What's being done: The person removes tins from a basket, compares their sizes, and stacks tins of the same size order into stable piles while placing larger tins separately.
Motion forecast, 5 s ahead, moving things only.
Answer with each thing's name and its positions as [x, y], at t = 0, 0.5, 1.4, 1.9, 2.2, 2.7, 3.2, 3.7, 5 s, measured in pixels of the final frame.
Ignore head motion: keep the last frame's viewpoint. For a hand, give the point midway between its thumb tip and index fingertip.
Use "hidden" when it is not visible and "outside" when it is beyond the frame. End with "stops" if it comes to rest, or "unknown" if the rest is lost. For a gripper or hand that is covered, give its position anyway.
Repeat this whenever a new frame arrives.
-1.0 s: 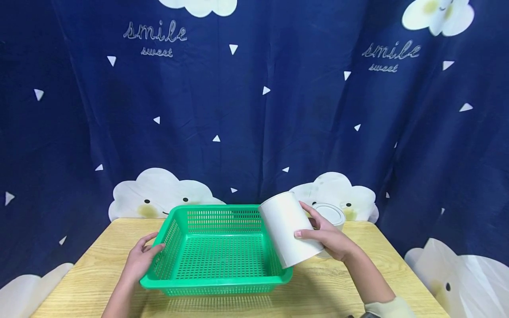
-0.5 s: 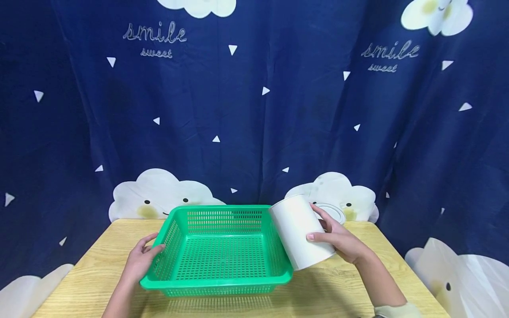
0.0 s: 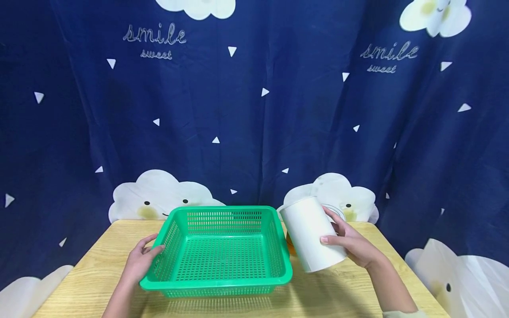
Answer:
large white tin: [313, 234] [330, 235] [359, 236] [374, 234] [378, 234] [379, 236] [379, 240] [377, 241] [370, 240]
right hand: [323, 221] [343, 223] [373, 229] [390, 229] [396, 230] [394, 235] [392, 238] [389, 237] [380, 237]

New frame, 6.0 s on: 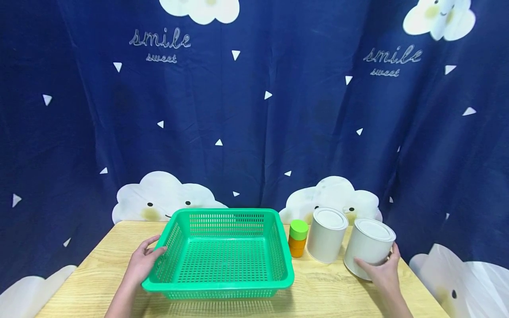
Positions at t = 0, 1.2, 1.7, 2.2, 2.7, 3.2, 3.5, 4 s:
large white tin: [369, 249] [365, 240] stops
right hand: [378, 249] [373, 242] [371, 242] [370, 243] [370, 243] [372, 247] [373, 252] [365, 262]

